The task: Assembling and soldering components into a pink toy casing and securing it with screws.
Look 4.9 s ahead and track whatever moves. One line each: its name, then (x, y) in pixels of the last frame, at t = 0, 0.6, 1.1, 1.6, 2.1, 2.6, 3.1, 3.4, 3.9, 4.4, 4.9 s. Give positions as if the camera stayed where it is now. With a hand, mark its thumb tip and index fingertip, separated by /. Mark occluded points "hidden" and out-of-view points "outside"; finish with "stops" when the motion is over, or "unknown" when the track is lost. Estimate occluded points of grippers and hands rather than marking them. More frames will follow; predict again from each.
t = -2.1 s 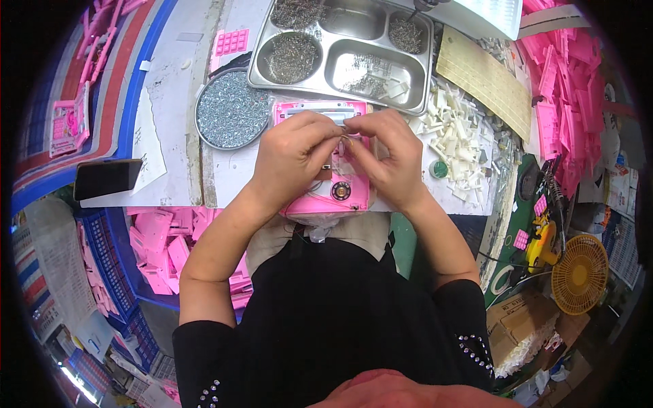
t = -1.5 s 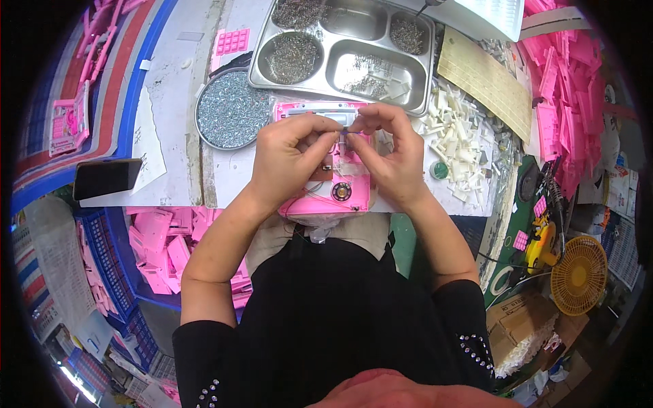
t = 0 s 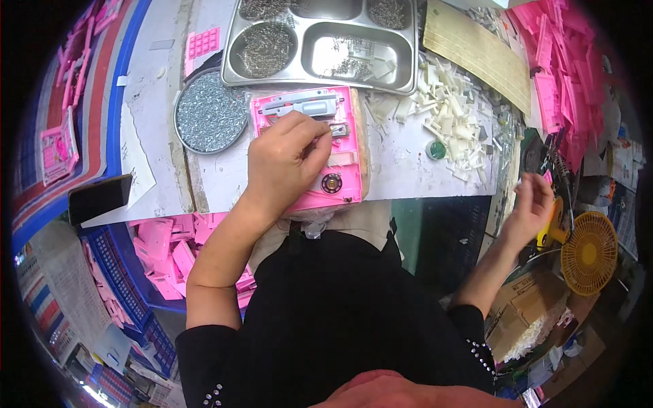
black soldering iron: (564, 184) (570, 215) (430, 149) (420, 153) (409, 159) (425, 148) (432, 149) (428, 150) (420, 154) (417, 151) (420, 147)
right hand: (524, 183)/(532, 176) (576, 221)/(572, 217) (423, 182)/(435, 163) (399, 178)/(409, 159) (394, 182)/(404, 166) (407, 178)/(422, 162) (408, 178)/(421, 160) (405, 176)/(417, 158) (391, 174)/(402, 157) (392, 172)/(402, 154) (394, 170)/(405, 152)

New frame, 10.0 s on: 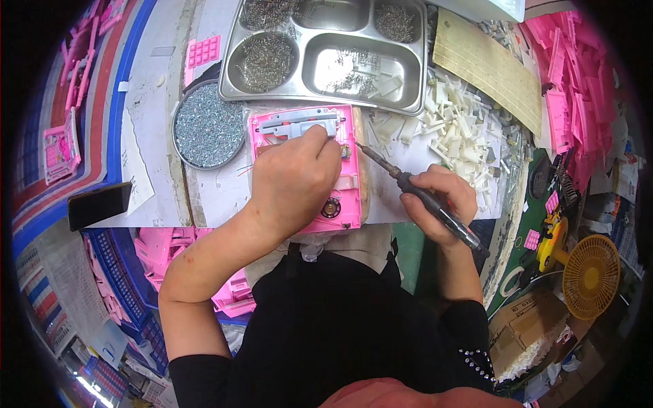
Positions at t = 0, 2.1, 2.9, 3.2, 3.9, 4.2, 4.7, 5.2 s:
black soldering iron: (422, 196) (353, 129) (388, 144) (392, 192) (382, 195) stops
left hand: (331, 157)/(330, 152) (295, 135)/(296, 130) (304, 148)/(300, 147) (301, 151)/(295, 152) (297, 149)/(293, 149) stops
right hand: (399, 196)/(412, 179) (321, 138)/(323, 80) (356, 153)/(367, 114) (371, 188)/(378, 170) (362, 190)/(365, 176) stops

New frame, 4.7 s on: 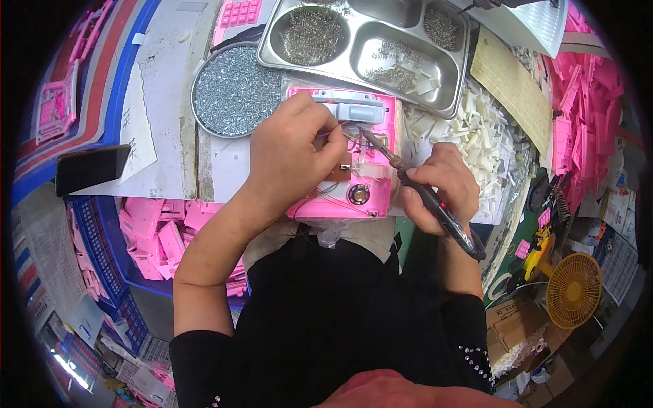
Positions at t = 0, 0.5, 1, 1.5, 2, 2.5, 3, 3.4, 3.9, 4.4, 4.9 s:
black soldering iron: (424, 191) (420, 188) (417, 183) (419, 183) (426, 190) (437, 190) (446, 192) (402, 154) (400, 163) (444, 237) (432, 233)
left hand: (332, 130)/(328, 130) (335, 129)/(326, 130) (335, 128)/(329, 129) (340, 131)/(332, 129) (340, 131)/(332, 130) (335, 127)/(329, 128) (355, 182)/(368, 170) (359, 165)/(354, 159) (362, 164)/(361, 157) (346, 183)/(348, 176) (350, 184)/(350, 177)
right hand: (402, 183)/(410, 172) (399, 181)/(405, 170) (394, 174)/(399, 163) (397, 177)/(403, 158) (403, 182)/(409, 169) (419, 184)/(427, 170) (431, 184)/(442, 169) (374, 158)/(389, 124) (379, 163)/(394, 135) (427, 235)/(433, 220) (410, 229)/(413, 215)

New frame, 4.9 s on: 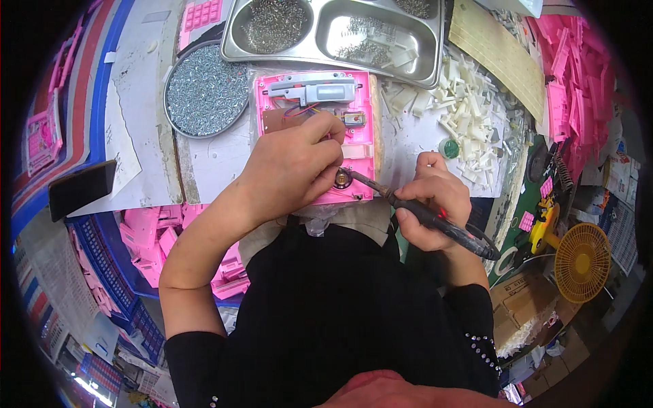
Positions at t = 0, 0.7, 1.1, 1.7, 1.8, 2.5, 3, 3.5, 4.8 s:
black soldering iron: (423, 212) (439, 207) (438, 207) (432, 213) (432, 213) (425, 211) (459, 202) (569, 236) (564, 189)
left hand: (332, 168)/(330, 161) (330, 168)/(330, 161) (330, 171)/(335, 163) (329, 175)/(337, 166) (327, 176)/(335, 165) (326, 176)/(330, 167) (329, 174)/(325, 171) (319, 169)/(325, 160) (316, 177)/(331, 157)
right hand: (400, 209)/(401, 195) (420, 208)/(425, 188) (416, 207)/(422, 188) (408, 212)/(411, 196) (410, 212)/(413, 196) (400, 207)/(400, 191) (440, 202)/(446, 184) (572, 232)/(575, 234) (349, 180)/(355, 173)

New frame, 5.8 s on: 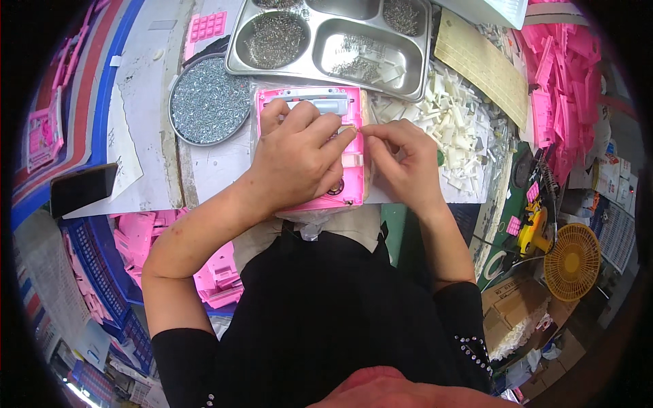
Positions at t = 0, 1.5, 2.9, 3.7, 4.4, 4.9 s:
flat pink cover panel: hidden (548, 69) (322, 143) (316, 142) (321, 144) (318, 151)
left hand: (336, 155)/(350, 132) (311, 158)/(329, 134) (297, 165)/(275, 107) (274, 186)/(267, 137) (284, 217)/(270, 169) (208, 105)/(206, 104)
right hand: (368, 143)/(369, 134) (538, 80)/(545, 78) (357, 189)/(367, 147) (353, 186)/(346, 142) (286, 199)/(276, 181) (227, 86)/(223, 80)

